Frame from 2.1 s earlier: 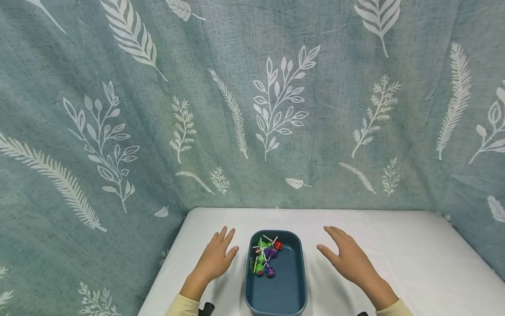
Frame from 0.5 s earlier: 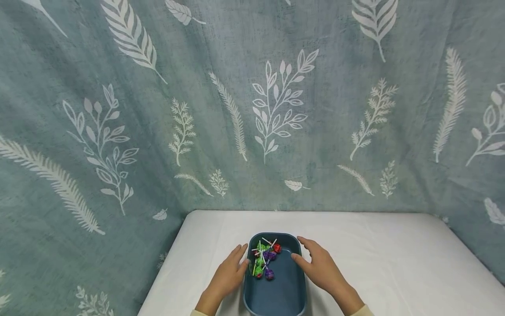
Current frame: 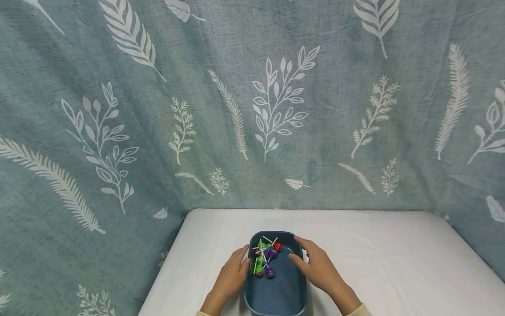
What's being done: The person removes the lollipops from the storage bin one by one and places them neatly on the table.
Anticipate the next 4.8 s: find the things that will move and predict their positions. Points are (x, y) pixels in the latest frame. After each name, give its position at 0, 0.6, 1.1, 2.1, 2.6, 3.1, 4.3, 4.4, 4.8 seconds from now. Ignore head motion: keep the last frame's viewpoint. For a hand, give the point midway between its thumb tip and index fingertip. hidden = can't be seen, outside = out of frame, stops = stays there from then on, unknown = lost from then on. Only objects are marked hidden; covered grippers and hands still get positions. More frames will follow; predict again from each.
right hand: (295, 242) (290, 246) (285, 245) (278, 244) (275, 243) (275, 254) (277, 267) (277, 266) (279, 261)

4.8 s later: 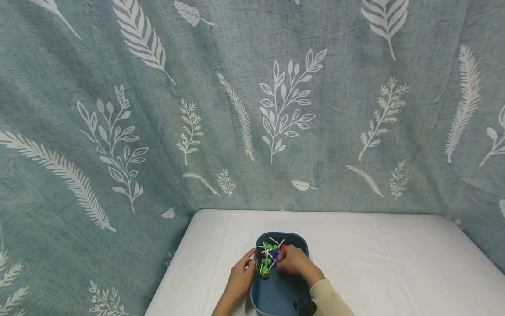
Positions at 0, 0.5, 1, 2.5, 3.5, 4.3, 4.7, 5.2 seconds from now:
purple lollipop: (279, 263) (279, 257) (283, 252) (307, 243) (326, 242) (335, 247) (337, 254) (337, 257)
right hand: (285, 262) (284, 256) (289, 250) (312, 240) (330, 238) (340, 244) (341, 249) (341, 253)

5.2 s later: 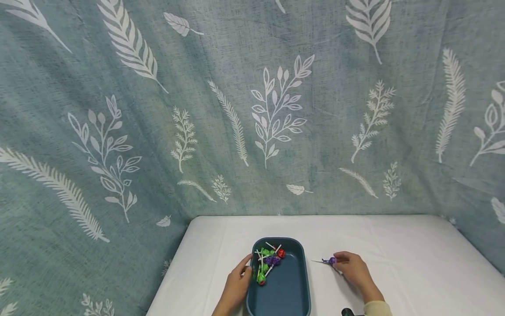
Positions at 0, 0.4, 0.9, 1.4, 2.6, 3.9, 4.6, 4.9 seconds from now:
right hand: (337, 256) (338, 257) (339, 256) (338, 250) (318, 238) (300, 233) (291, 235) (289, 237)

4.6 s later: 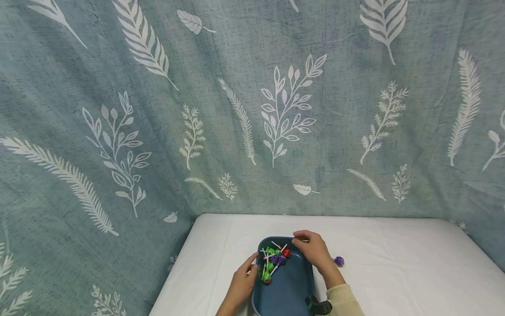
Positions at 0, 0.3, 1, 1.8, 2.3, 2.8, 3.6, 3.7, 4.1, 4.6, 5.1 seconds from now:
right hand: (298, 235) (295, 237) (288, 244) (285, 252) (285, 259) (285, 260) (287, 254) (287, 253) (288, 251) stops

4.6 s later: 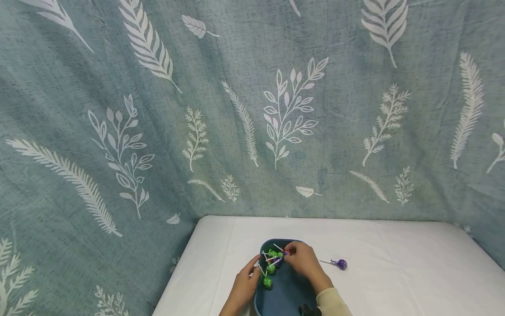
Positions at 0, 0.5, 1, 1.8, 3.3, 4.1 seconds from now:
purple lollipop: (285, 256) (287, 254) (290, 252) (298, 250) (319, 252) (335, 259)
right hand: (291, 251) (292, 250) (295, 248) (302, 246) (321, 249) (339, 256)

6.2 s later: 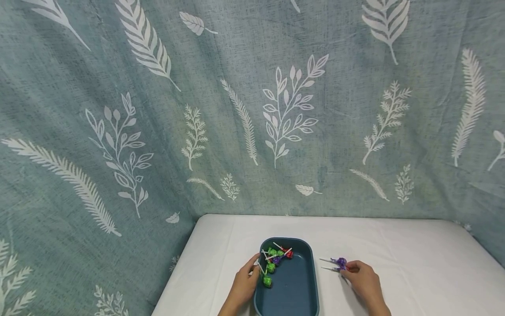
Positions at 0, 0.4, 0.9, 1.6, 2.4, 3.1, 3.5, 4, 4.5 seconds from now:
right hand: (347, 265) (347, 265) (347, 265) (347, 254) (328, 241) (310, 238) (301, 238) (293, 239) (285, 246)

